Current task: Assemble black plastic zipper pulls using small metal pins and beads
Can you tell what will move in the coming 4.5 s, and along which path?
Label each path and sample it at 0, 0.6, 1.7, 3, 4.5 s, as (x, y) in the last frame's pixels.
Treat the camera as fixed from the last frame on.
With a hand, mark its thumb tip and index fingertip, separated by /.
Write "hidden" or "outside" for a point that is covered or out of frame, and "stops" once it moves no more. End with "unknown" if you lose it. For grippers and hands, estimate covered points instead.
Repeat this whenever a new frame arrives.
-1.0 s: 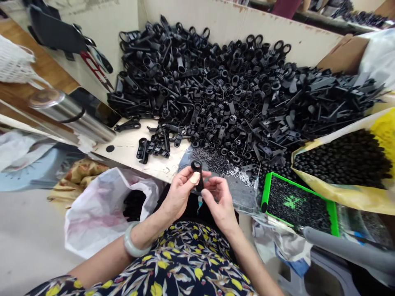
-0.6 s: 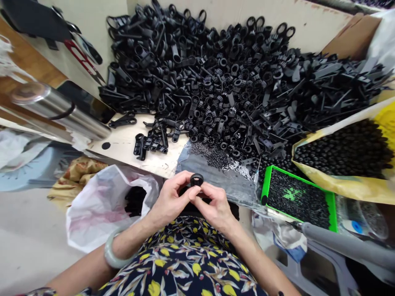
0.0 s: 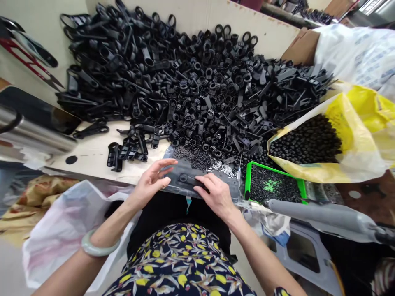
black plastic zipper pull with ring end: (191, 180) (192, 182) (192, 182) (200, 183) hidden
left hand: (175, 178)/(178, 164) (216, 157)/(221, 151) (203, 143)/(210, 142) (197, 184)/(202, 177) (204, 184)/(204, 183)
right hand: (194, 188)/(193, 181) (233, 154)/(229, 153) (215, 154)/(215, 154) (205, 186)/(202, 182) (205, 182)/(205, 184)

